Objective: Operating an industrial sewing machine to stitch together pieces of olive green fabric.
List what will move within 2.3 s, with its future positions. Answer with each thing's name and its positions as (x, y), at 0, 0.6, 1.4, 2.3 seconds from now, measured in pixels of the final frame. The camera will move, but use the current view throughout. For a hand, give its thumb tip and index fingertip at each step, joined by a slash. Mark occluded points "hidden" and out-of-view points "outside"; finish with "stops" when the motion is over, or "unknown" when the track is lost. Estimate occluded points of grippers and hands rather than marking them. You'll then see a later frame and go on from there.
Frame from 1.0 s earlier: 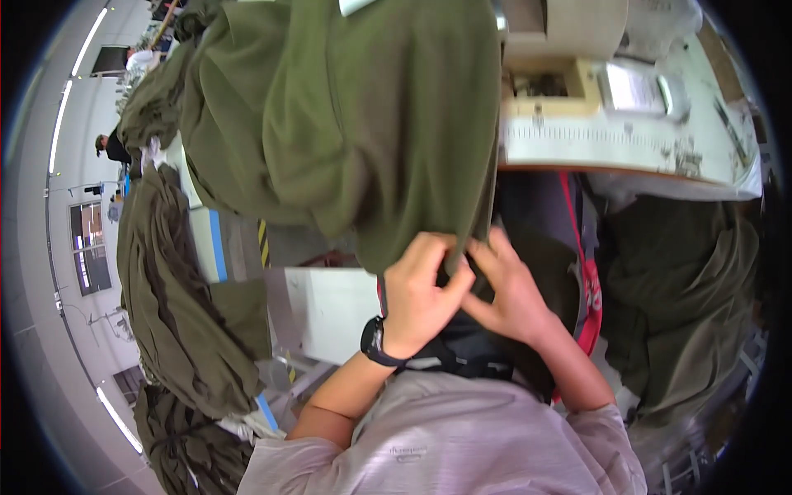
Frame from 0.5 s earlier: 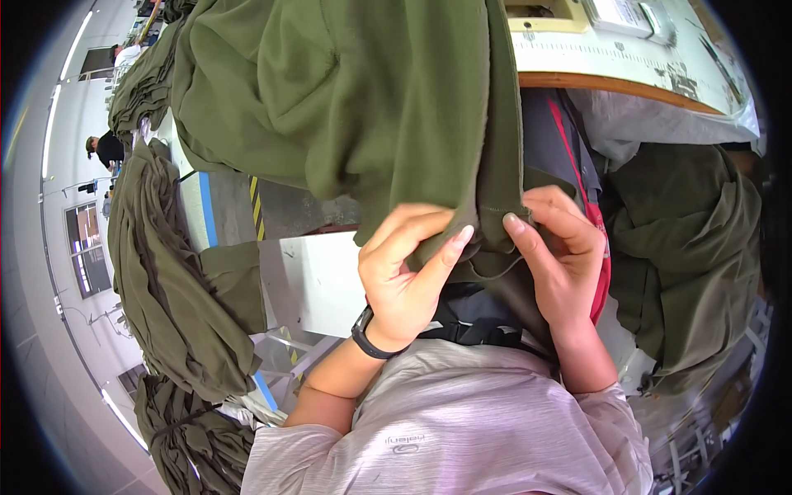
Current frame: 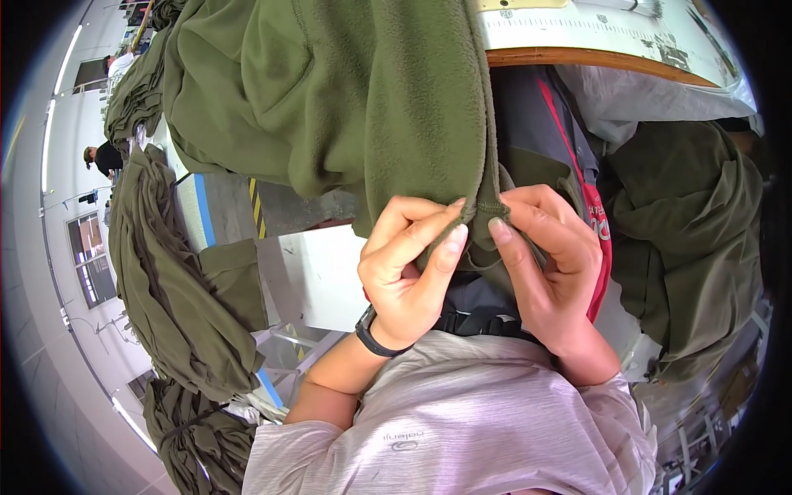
olive green fleece garment: (359, 99) (318, 72) outside outside
left hand: (465, 235)/(458, 208) (255, 27)/(256, 11) outside outside
right hand: (495, 230)/(492, 206) (499, 206)/(516, 220) (485, 205)/(510, 205) outside

